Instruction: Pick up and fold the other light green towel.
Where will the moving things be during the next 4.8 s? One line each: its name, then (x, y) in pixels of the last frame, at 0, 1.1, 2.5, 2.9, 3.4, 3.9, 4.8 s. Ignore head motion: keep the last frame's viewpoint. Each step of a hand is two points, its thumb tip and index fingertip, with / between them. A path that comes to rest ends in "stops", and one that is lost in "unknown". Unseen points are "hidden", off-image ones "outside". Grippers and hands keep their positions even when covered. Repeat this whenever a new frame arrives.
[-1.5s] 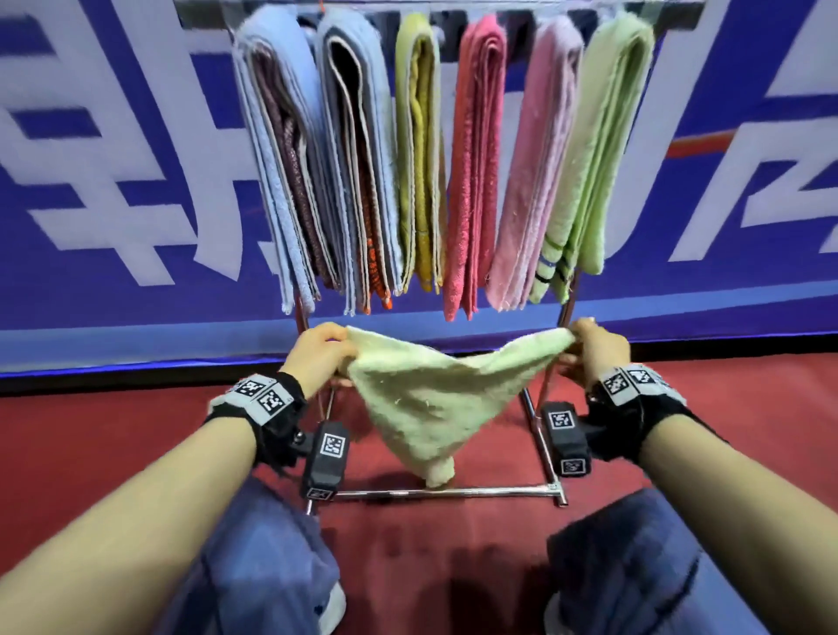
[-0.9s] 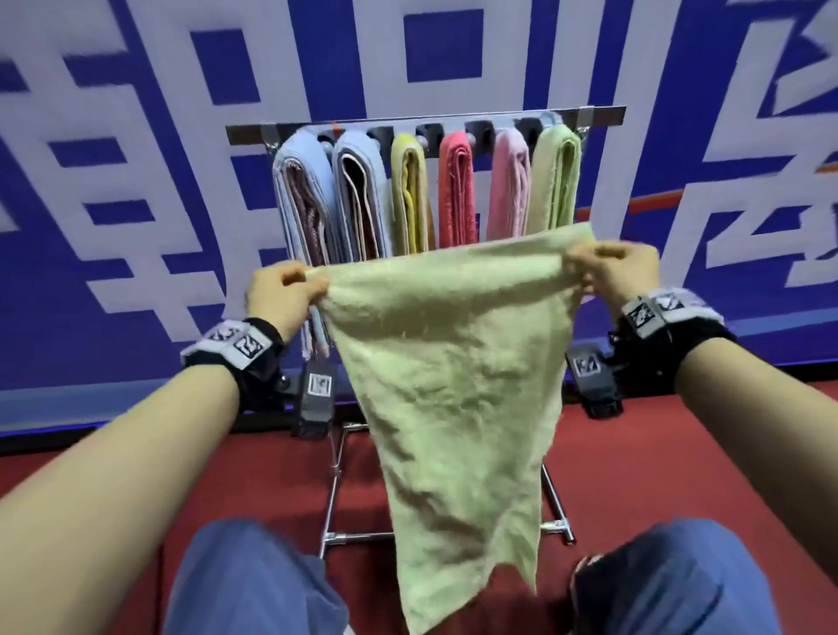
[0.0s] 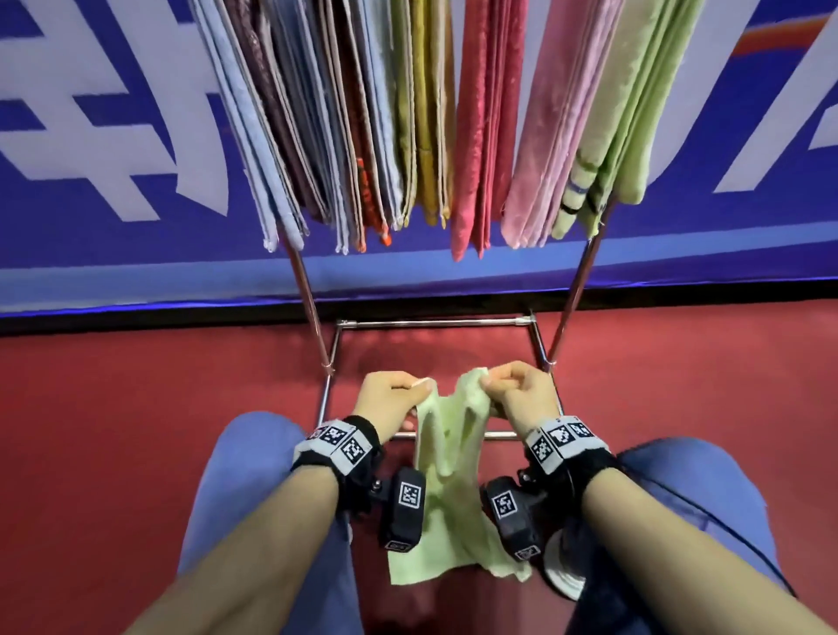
light green towel: (452, 491) (440, 473) (418, 467) (427, 463) (425, 471) (477, 342) (450, 448)
left hand: (431, 386)/(429, 401) (441, 400)/(445, 399) (387, 379)/(392, 378) (382, 381)/(383, 382) (390, 380)/(393, 382) (374, 190)/(382, 194) (410, 419)/(420, 396)
right hand: (480, 387)/(483, 387) (443, 402)/(449, 404) (476, 412)/(483, 412) (478, 393)/(489, 386) (496, 386)/(502, 384) (587, 174)/(596, 169) (508, 365)/(511, 362)

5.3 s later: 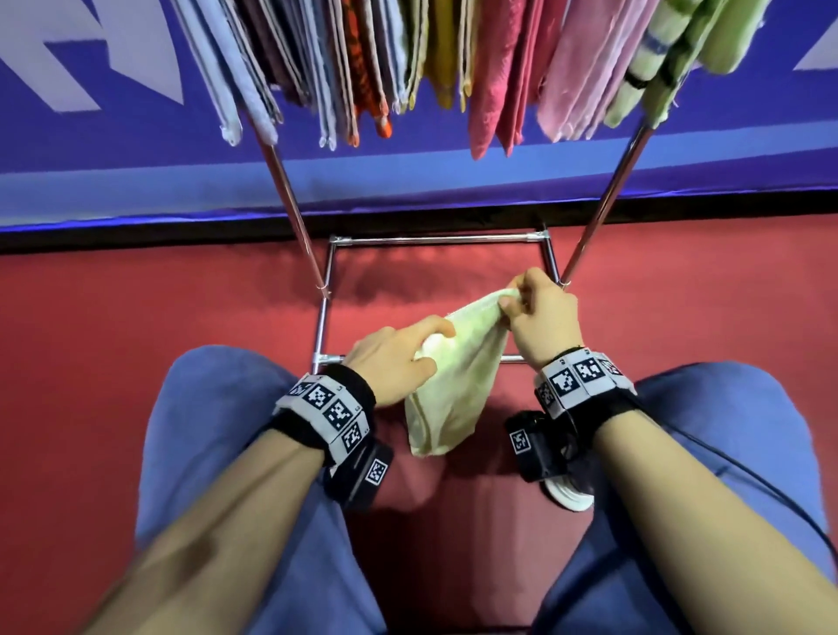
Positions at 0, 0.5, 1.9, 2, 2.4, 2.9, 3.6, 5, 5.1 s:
light green towel: (456, 380) (439, 389) (435, 400) (434, 401) (438, 403) (438, 405) (435, 405) (436, 398) (435, 398)
left hand: (425, 362)/(455, 331) (431, 350)/(439, 305) (435, 366)/(440, 310) (433, 364)/(440, 311) (431, 372)/(459, 319) (425, 370)/(465, 324) (420, 359)/(428, 321) (433, 338)/(426, 328) (432, 337)/(425, 328)
right hand: (505, 301)/(507, 296) (456, 349)/(458, 342) (463, 368)/(428, 360) (460, 366)/(427, 361) (473, 350)/(462, 308) (466, 351)/(450, 335) (462, 342)/(465, 336) (446, 345)/(459, 335) (446, 346)/(460, 337)

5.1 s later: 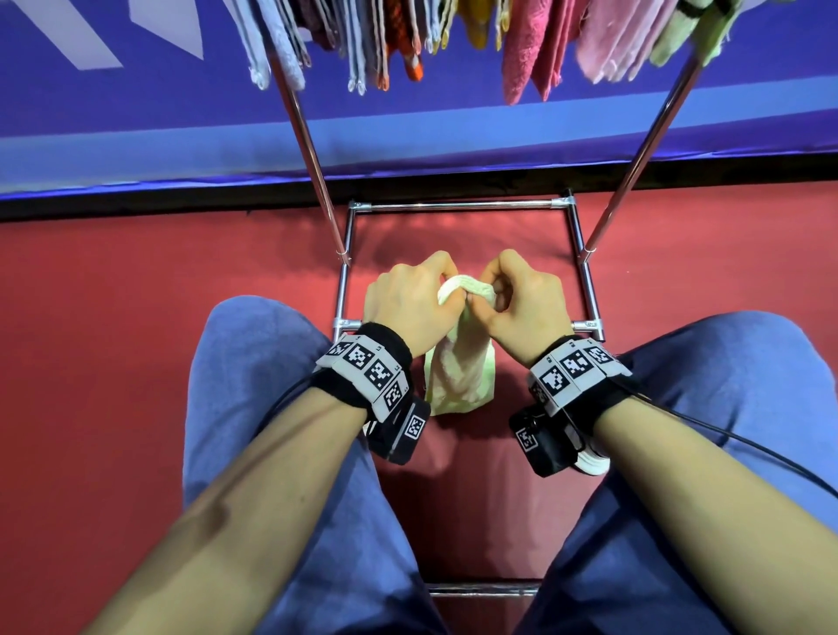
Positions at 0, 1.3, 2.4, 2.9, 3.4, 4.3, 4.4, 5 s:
light green towel: (461, 351) (471, 344) (513, 375) (469, 331) (467, 324) (486, 309) (478, 298) (481, 301)
left hand: (460, 291)/(452, 282) (484, 288)/(481, 271) (467, 286)/(465, 272) (460, 260)/(446, 267) (469, 231)/(486, 245) (485, 297)/(488, 250) (479, 278)/(474, 232) (478, 262)/(476, 268)
right hand: (473, 300)/(488, 289) (490, 276)/(502, 267) (506, 305)/(519, 328) (498, 321)/(496, 302) (468, 299)/(472, 318) (546, 227)/(505, 241) (523, 232)/(495, 262) (519, 247)/(504, 243)

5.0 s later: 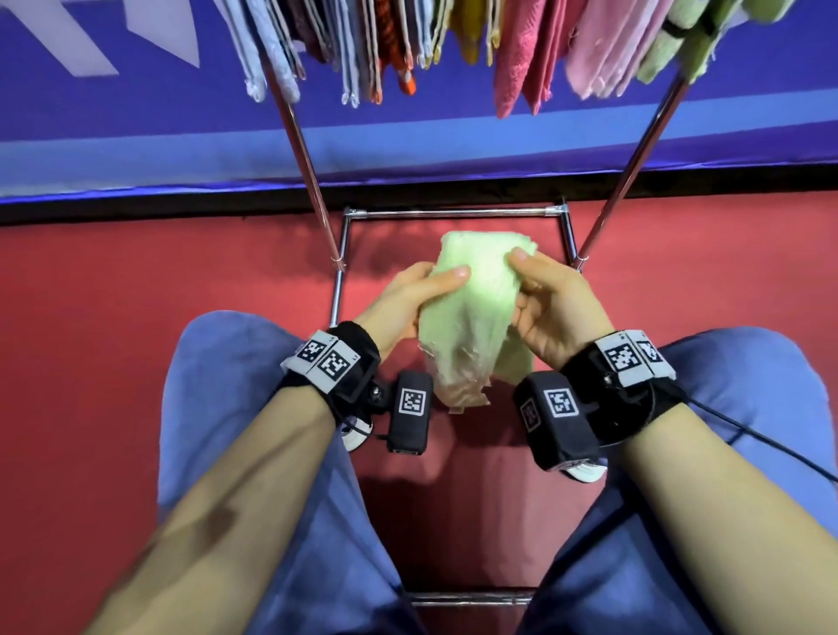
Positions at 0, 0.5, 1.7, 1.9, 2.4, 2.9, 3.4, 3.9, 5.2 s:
light green towel: (473, 312) (459, 320) (460, 356) (462, 355) (469, 352) (461, 338) (468, 348) (462, 328) (466, 310)
left hand: (469, 274)/(468, 278) (464, 294)/(462, 263) (458, 329)/(447, 332) (460, 326)/(448, 325) (460, 330)/(446, 324) (465, 327)/(443, 319) (459, 328)/(441, 324) (451, 312)/(434, 312) (466, 318)/(447, 324)
right hand: (509, 259)/(495, 255) (496, 272)/(482, 288) (468, 327)/(466, 322) (468, 326)/(460, 315) (475, 319)/(467, 311) (474, 315)/(466, 301) (462, 319)/(464, 314) (471, 310)/(469, 298) (473, 311)/(486, 279)

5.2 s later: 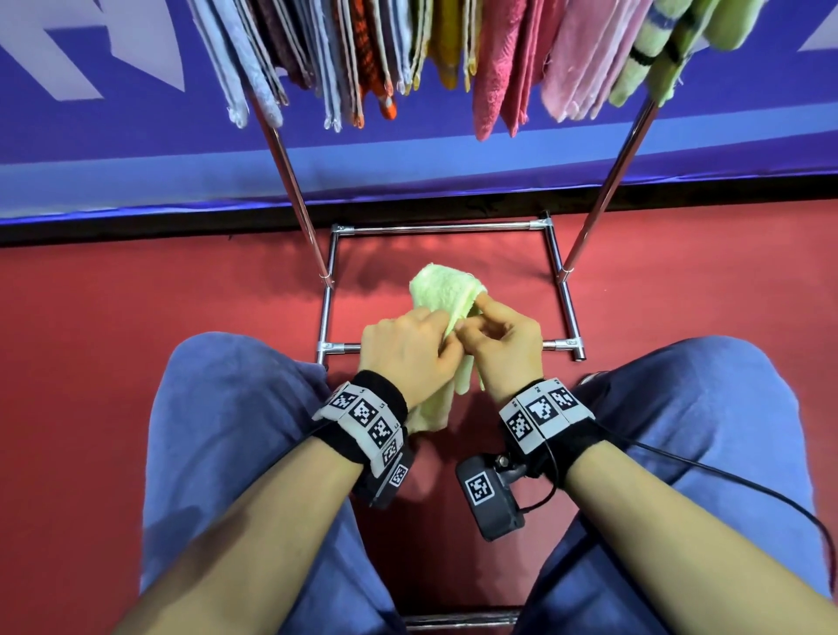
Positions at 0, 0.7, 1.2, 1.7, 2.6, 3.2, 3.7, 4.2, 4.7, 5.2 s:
light green towel: (452, 327) (461, 344) (453, 339) (436, 328) (444, 330) (432, 349) (458, 293) (493, 279) (534, 79) outside
left hand: (453, 335)/(433, 342) (448, 331)/(432, 326) (436, 311)/(440, 288) (434, 327)/(437, 272) (454, 340)/(431, 297) (417, 291)/(426, 263) (458, 192)/(478, 145) (426, 158)/(489, 114) outside outside
right hand: (459, 328)/(472, 295) (465, 310)/(468, 315) (479, 304)/(470, 287) (460, 323)/(465, 328) (481, 338)/(470, 314) (447, 351)/(439, 302) (485, 200)/(508, 159) (532, 132)/(558, 54) outside outside

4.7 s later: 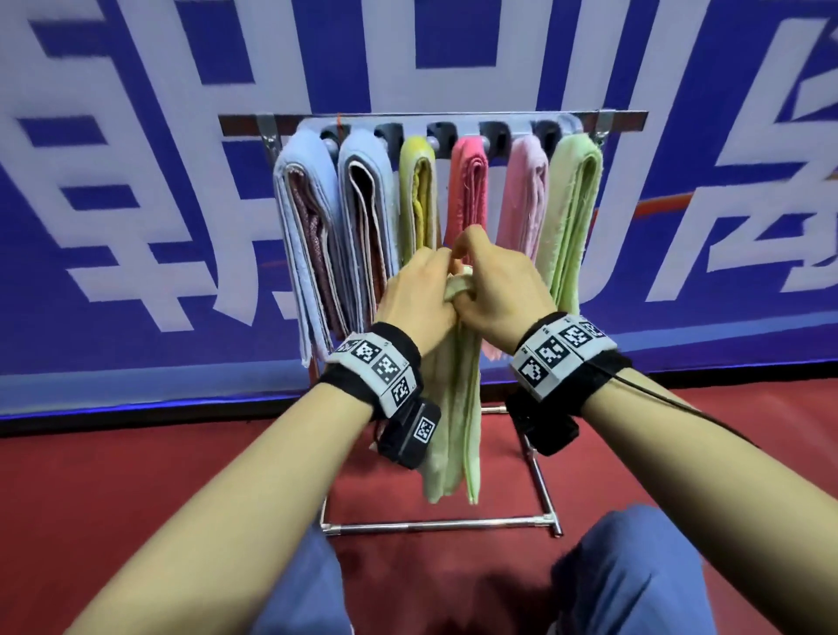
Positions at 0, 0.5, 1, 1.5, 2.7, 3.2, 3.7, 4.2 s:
light green towel: (454, 380) (446, 323) (429, 240) (427, 241) (414, 208) stops
left hand: (448, 288)/(453, 271) (429, 226)/(432, 198) (393, 137)/(405, 120) (394, 150)/(405, 130) (377, 255)/(378, 242) (404, 278)/(396, 275) (408, 265)/(402, 270) (372, 282)/(375, 271)
right hand: (464, 288)/(463, 254) (459, 224)/(463, 205) (452, 151)/(450, 126) (432, 159)/(436, 143) (466, 250)/(470, 244) (437, 281)/(446, 277) (413, 269)/(435, 280) (446, 267)/(461, 279)

